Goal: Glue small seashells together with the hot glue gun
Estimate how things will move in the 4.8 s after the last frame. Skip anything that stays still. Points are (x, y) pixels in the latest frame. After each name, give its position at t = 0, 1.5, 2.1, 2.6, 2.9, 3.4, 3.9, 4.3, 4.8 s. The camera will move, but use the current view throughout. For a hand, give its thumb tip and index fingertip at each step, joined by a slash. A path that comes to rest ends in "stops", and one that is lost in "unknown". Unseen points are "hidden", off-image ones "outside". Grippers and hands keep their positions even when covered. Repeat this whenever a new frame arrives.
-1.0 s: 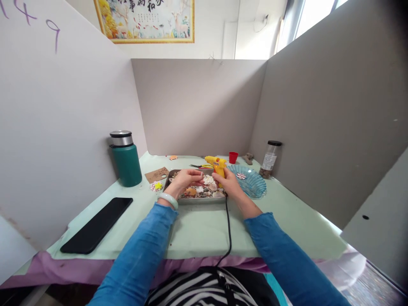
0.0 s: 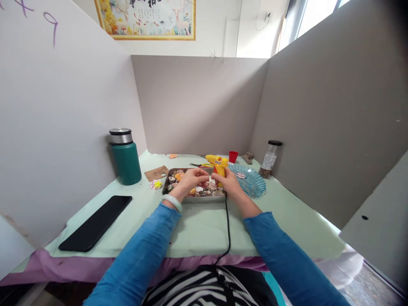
yellow hot glue gun: (219, 164) (220, 163) (209, 172) (208, 173) (215, 166) (219, 164) stops
small seashell: (209, 177) (206, 174) (200, 171) (199, 171) (200, 169) hidden hidden hidden hidden
left hand: (211, 177)/(209, 177) (206, 172)/(203, 172) (198, 170)/(197, 168) (198, 172)/(197, 170) (199, 173)/(201, 170) (211, 172)/(211, 171) (214, 173)/(214, 171) (221, 179)/(219, 175) (222, 182)/(218, 177)
right hand: (213, 174)/(215, 171) (217, 169)/(215, 172) (214, 180)/(213, 169) (215, 182)/(212, 170) (211, 175)/(211, 173) (213, 176)/(214, 176) (213, 176)/(214, 174) (217, 169)/(213, 170) (216, 171)/(213, 171)

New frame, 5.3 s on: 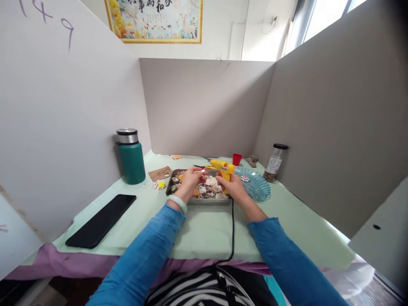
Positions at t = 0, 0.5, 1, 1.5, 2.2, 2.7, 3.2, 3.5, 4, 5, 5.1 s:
small seashell: (203, 171) (200, 168) (209, 174) (214, 177) (203, 167) (207, 165) (208, 165) (207, 166) (205, 165) hidden hidden
left hand: (205, 172)/(203, 170) (201, 168)/(199, 166) (212, 173)/(211, 175) (216, 176)/(215, 177) (204, 169)/(202, 168) (206, 167)/(208, 163) (207, 168)/(209, 165) (207, 168)/(209, 166) (204, 166)/(205, 164) (202, 180)/(203, 180) (199, 184)/(203, 182)
right hand: (216, 176)/(217, 176) (215, 180)/(214, 178) (219, 173)/(221, 170) (221, 173)/(222, 169) (218, 178)/(218, 175) (221, 174)/(221, 172) stops

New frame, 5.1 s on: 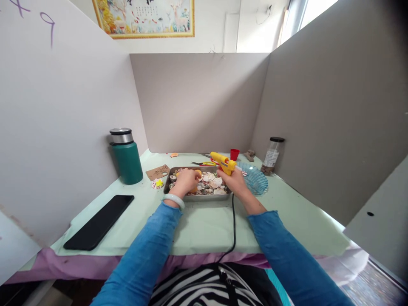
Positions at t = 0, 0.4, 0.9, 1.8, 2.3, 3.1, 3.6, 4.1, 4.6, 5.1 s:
yellow hot glue gun: (224, 162) (224, 163) (227, 162) (227, 162) (227, 160) (214, 171) (212, 172) stops
small seashell: hidden hidden (202, 166) (211, 170) (212, 170) (197, 163) stops
left hand: (198, 181)/(202, 179) (202, 181)/(204, 182) (202, 166)/(201, 165) (215, 172)/(210, 170) (213, 171)/(213, 171) (198, 162)/(196, 163) stops

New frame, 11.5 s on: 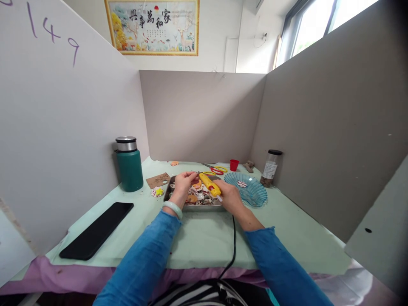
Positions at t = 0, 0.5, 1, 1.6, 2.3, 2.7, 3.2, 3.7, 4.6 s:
yellow hot glue gun: (210, 184) (210, 185) (210, 184) (220, 176) (219, 176) (219, 176) (220, 175) (215, 178) (215, 177)
right hand: (217, 193)/(211, 186) (217, 193)/(211, 186) (216, 191)/(211, 186) (213, 184)/(212, 184) (212, 185)/(212, 185) (212, 184)/(212, 184) (213, 183)/(213, 183) (209, 186)/(209, 185) (210, 185)/(210, 185)

